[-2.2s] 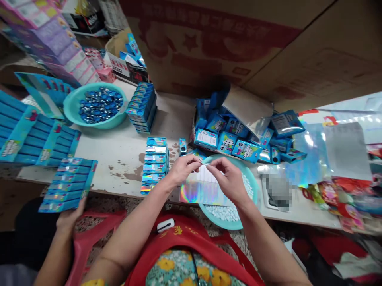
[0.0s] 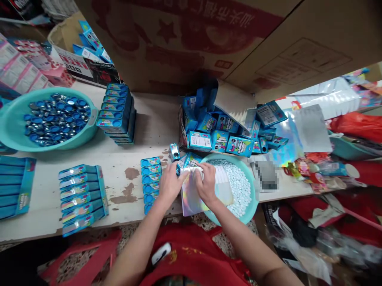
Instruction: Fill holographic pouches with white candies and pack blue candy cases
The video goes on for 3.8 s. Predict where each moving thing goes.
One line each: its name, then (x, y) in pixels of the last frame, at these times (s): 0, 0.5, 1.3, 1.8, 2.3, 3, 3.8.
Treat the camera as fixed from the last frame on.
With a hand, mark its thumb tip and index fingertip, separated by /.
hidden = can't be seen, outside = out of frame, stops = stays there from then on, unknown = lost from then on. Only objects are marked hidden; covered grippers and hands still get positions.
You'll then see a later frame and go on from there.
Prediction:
holographic sticker strip: hidden (189, 169) (214, 190) (147, 214) (152, 210) stops
left hand: (182, 171)/(177, 164) (185, 169)/(186, 172) (210, 193)/(209, 192) (142, 213)/(144, 211) (149, 215)/(145, 204) (191, 162)/(192, 163) (190, 165)/(192, 166)
right hand: (196, 171)/(194, 164) (196, 176)/(193, 173) (217, 191)/(216, 191) (155, 209)/(157, 208) (163, 205)/(165, 200) (196, 168)/(195, 158) (195, 175)/(193, 166)

